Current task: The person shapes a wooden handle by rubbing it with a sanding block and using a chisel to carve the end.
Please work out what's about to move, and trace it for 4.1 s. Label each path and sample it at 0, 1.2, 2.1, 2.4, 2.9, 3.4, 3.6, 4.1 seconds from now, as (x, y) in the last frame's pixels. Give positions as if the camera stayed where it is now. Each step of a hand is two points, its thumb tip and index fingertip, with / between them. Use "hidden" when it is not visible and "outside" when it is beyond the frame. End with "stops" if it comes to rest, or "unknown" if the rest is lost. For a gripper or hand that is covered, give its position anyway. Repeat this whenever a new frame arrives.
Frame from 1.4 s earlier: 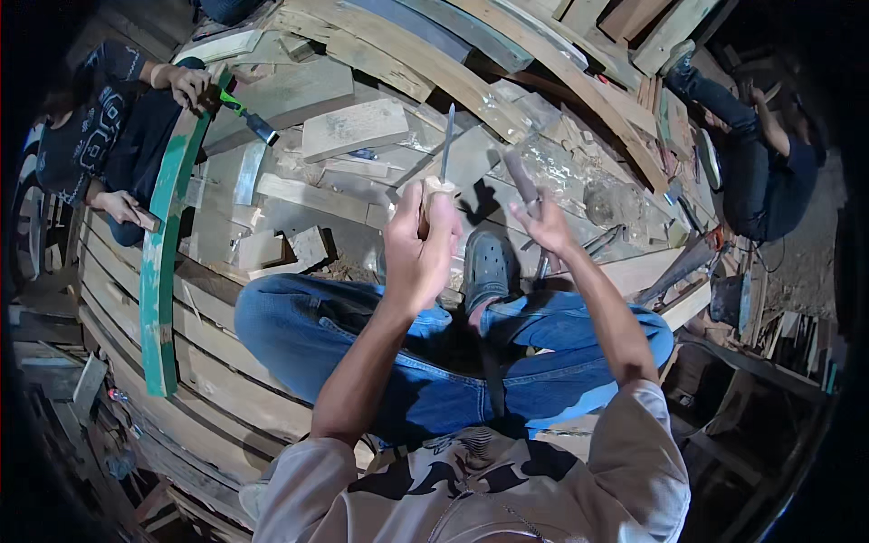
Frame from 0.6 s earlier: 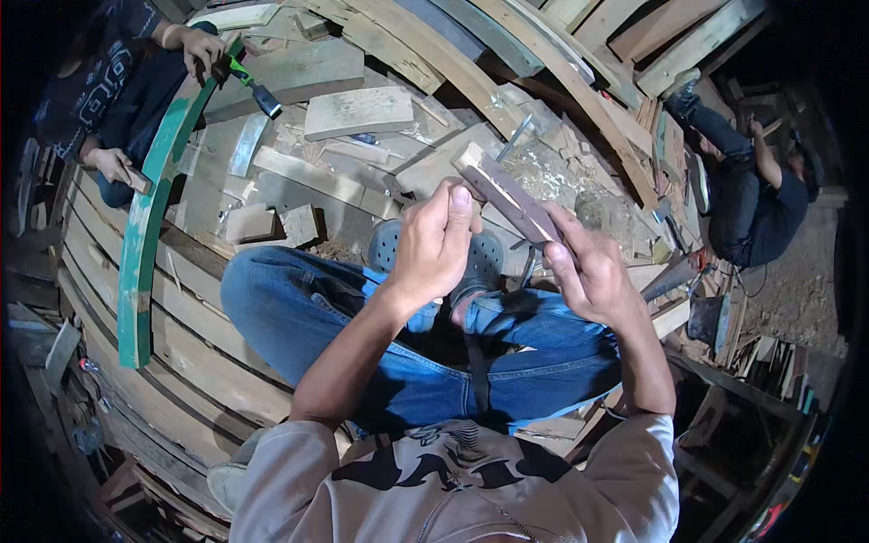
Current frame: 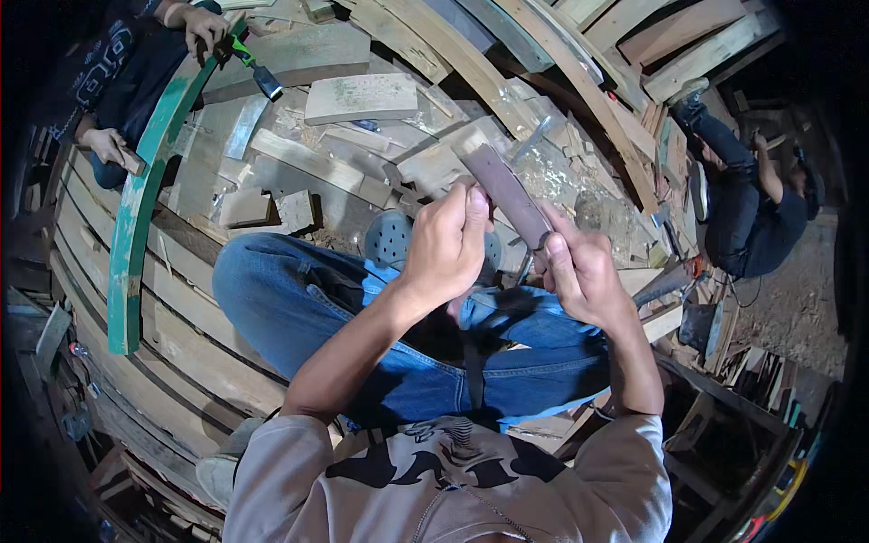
chisel-like blade with wooden handle: (485, 206) (492, 213) (490, 218) (485, 230) (485, 242) (495, 246) (493, 242) (478, 239)
wooden sanding block with purple sandpaper: (513, 201) (509, 184) (507, 188) (509, 196) (511, 202) (507, 206) (527, 210) (535, 223)
left hand: (481, 189)/(486, 201) (484, 193)/(483, 201) (482, 196)/(485, 224) (475, 193)/(498, 231) (478, 194)/(502, 244) (488, 204)/(508, 251) (487, 205)/(506, 251) (473, 199)/(498, 246)
right hand: (542, 238)/(531, 202) (533, 234)/(543, 175) (533, 241)/(544, 180) (538, 250)/(548, 186) (541, 259)/(553, 194) (539, 259)/(551, 191) (542, 261)/(556, 196) (552, 271)/(567, 212)

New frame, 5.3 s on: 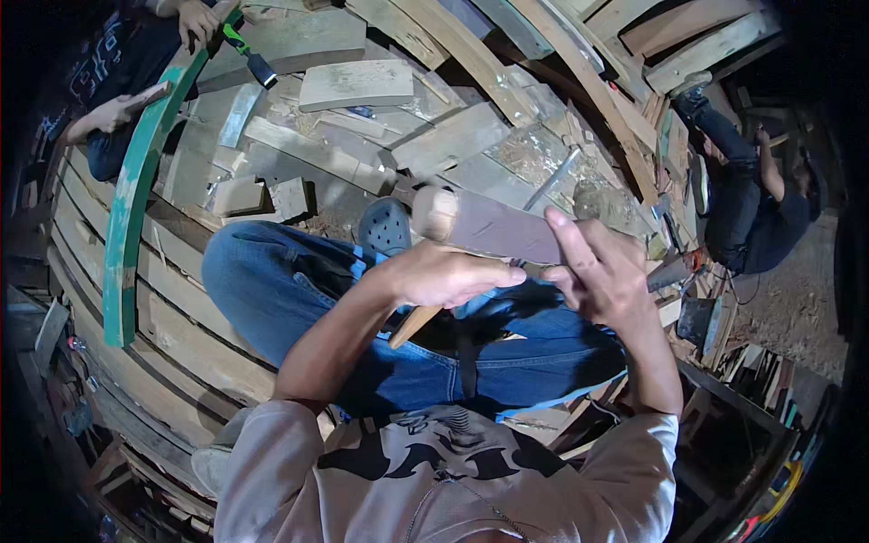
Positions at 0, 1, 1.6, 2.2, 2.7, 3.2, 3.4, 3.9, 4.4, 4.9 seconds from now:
chisel-like blade with wooden handle: (455, 252) (430, 305) (478, 233) (513, 215) (498, 228) (497, 231) (507, 235) (514, 241) (487, 199) (496, 239)
wooden sanding block with purple sandpaper: (508, 232) (523, 242) (577, 257) (560, 169) (530, 205) (531, 209) (524, 208) (544, 223) (583, 235) (529, 219)
left hand: (517, 273)/(497, 287) (513, 273)/(485, 292) (494, 280)/(474, 267) (510, 238)/(512, 235) (496, 220)/(501, 233) (495, 218)/(501, 240) (500, 222)/(506, 245) (507, 224)/(513, 243) (475, 186)/(481, 228) (484, 210)/(491, 235)
right hand: (540, 269)/(547, 208) (540, 280)/(553, 218) (559, 294)/(614, 209) (520, 240)/(530, 208) (541, 258)/(576, 220) (546, 260)/(578, 220) (540, 257)/(574, 219) (548, 269)/(583, 233) (578, 277)/(604, 245) (548, 267)/(578, 232)

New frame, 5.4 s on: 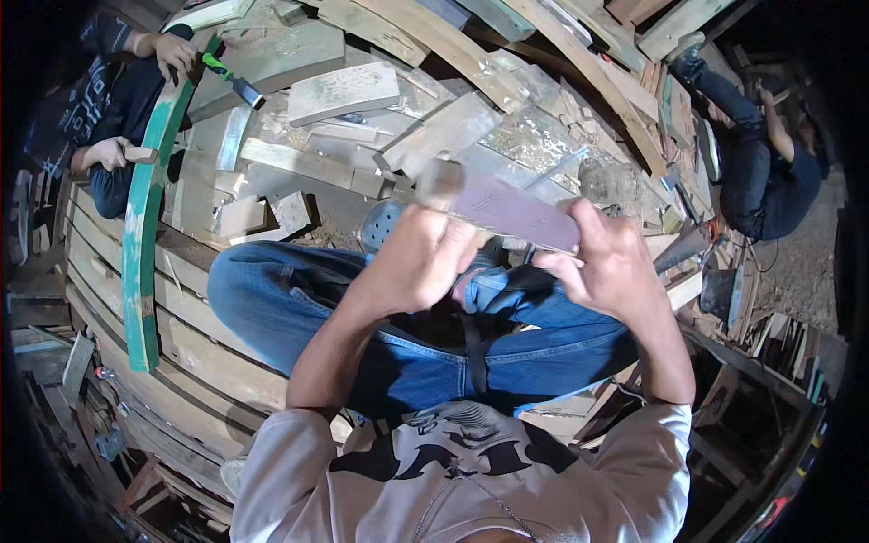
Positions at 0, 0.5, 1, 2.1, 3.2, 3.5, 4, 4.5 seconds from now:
chisel-like blade with wooden handle: (477, 236) (468, 231) (470, 226) (458, 233) (469, 249) (464, 253) (438, 232) (468, 205)
wooden sanding block with purple sandpaper: (516, 214) (521, 210) (520, 213) (513, 219) (498, 221) (489, 222) (544, 238) (519, 142)
left hand: (455, 219)/(478, 222) (465, 207)/(466, 246) (466, 209)/(475, 227) (483, 238)/(491, 217) (490, 253)/(501, 237) (491, 261)/(502, 237) (472, 277)/(456, 269) (471, 228)/(482, 220)
right hand: (530, 263)/(561, 220) (535, 260)/(565, 218) (532, 259)/(564, 220) (528, 266)/(557, 223) (514, 272)/(537, 222) (510, 272)/(536, 225) (528, 296)/(560, 220) (488, 219)/(501, 191)

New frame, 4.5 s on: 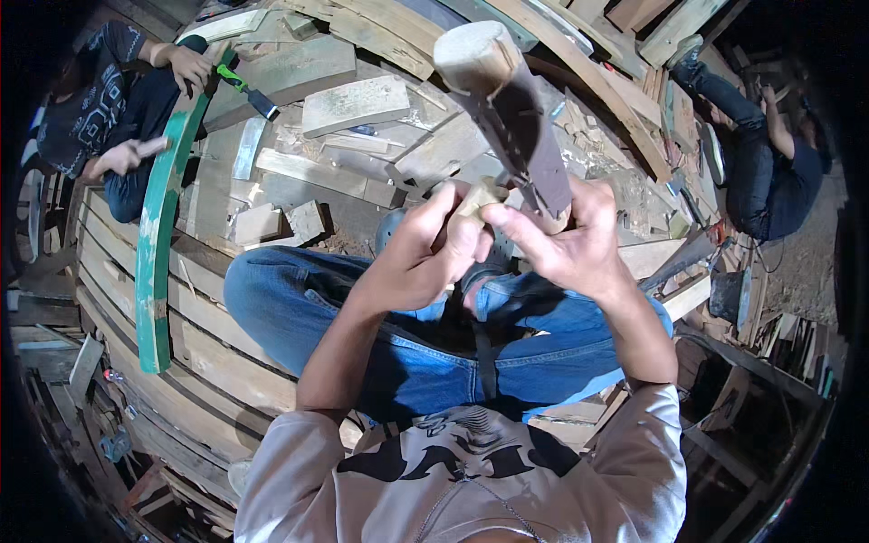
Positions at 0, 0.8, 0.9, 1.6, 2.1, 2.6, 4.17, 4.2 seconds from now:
chisel-like blade with wooden handle: (478, 202) (491, 211) (487, 214) (497, 220) (451, 191) (458, 209) (430, 195) (433, 196)
wooden sanding block with purple sandpaper: (524, 143) (513, 174) (507, 179) (518, 184) (536, 209) (532, 200) (575, 209) (577, 205)
left hand: (482, 224)/(492, 218) (476, 198)/(498, 227) (473, 196)/(492, 227) (483, 204)/(499, 238) (436, 173)/(470, 217) (439, 177)/(468, 226) (409, 155)/(434, 232) (412, 155)/(439, 234)
right hand: (497, 214)/(509, 189) (534, 228)/(555, 203) (533, 227)/(556, 202) (533, 232)/(554, 209) (556, 246)/(567, 223) (549, 245)/(561, 213) (567, 252)/(580, 222) (570, 253)/(583, 217)

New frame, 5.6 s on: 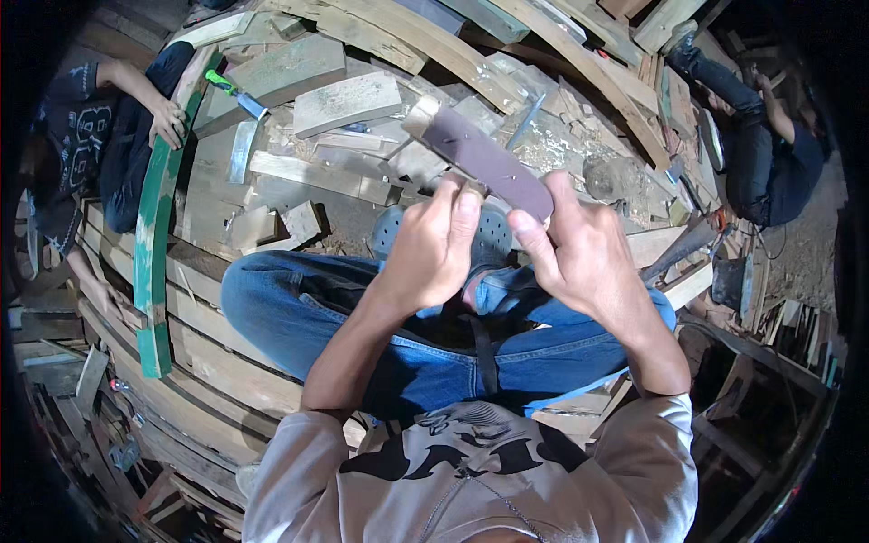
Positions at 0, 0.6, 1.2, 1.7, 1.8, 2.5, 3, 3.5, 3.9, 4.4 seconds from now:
chisel-like blade with wooden handle: (464, 189) (454, 181) (428, 166) (438, 183) (457, 190) (452, 190) (431, 188) (452, 191) (427, 168) (441, 179)
wooden sanding block with purple sandpaper: (492, 166) (510, 189) (555, 223) (491, 184) (484, 170) (503, 169) (480, 181) (482, 170) (506, 206) (568, 216)
left hand: (462, 194)/(470, 193) (468, 194)/(461, 183) (406, 177)/(434, 210) (440, 191)/(452, 190) (456, 195)/(461, 176) (456, 199)/(453, 183) (442, 187)/(451, 179) (458, 193)/(449, 173) (434, 187)/(435, 166) (446, 201)/(439, 174)
right hand: (517, 223)/(550, 204) (520, 237)/(549, 216) (563, 264)/(582, 237) (506, 239)/(541, 214) (504, 231)/(538, 207) (522, 231)/(545, 207) (506, 239)/(534, 216) (505, 231)/(539, 207) (527, 253)/(552, 227) (563, 263)/(581, 231)

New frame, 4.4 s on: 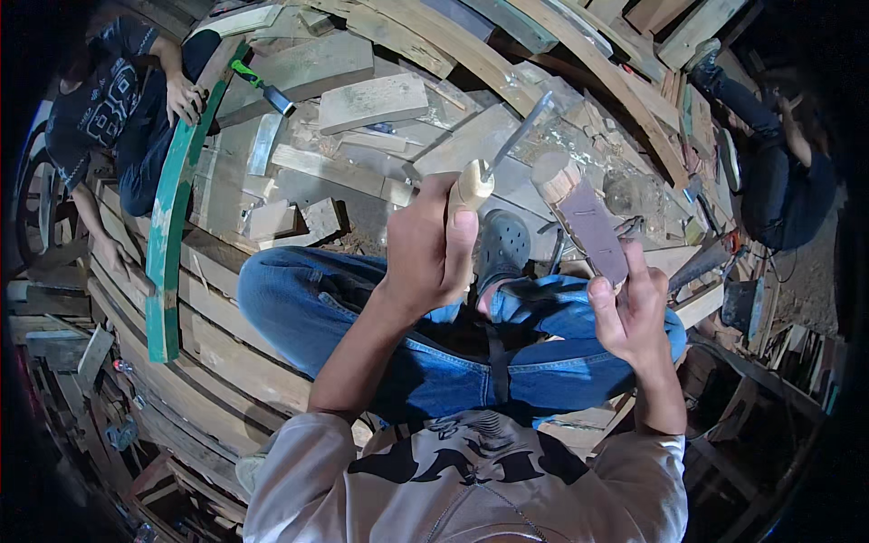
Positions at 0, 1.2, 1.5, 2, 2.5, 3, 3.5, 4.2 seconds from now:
chisel-like blade with wooden handle: (470, 187) (474, 195) (461, 185) (478, 212) (497, 227) (505, 235) stops
wooden sanding block with purple sandpaper: (591, 231) (470, 285) (558, 270) (521, 171) (537, 191) (544, 197) (547, 200) (546, 209)
left hand: (474, 210)/(467, 182) (496, 219)/(458, 183) (456, 205)/(466, 183) (477, 228)/(483, 200) (495, 240)/(495, 219) (502, 252)/(496, 216) (509, 259)/(498, 224) (502, 250)/(496, 218)
right hand: (583, 278)/(602, 247) (486, 302)/(505, 197) (534, 315)/(565, 217) (553, 244)/(555, 161) (597, 248)/(558, 193) (605, 254)/(563, 208) (590, 263)/(549, 220) (581, 266)/(540, 241)

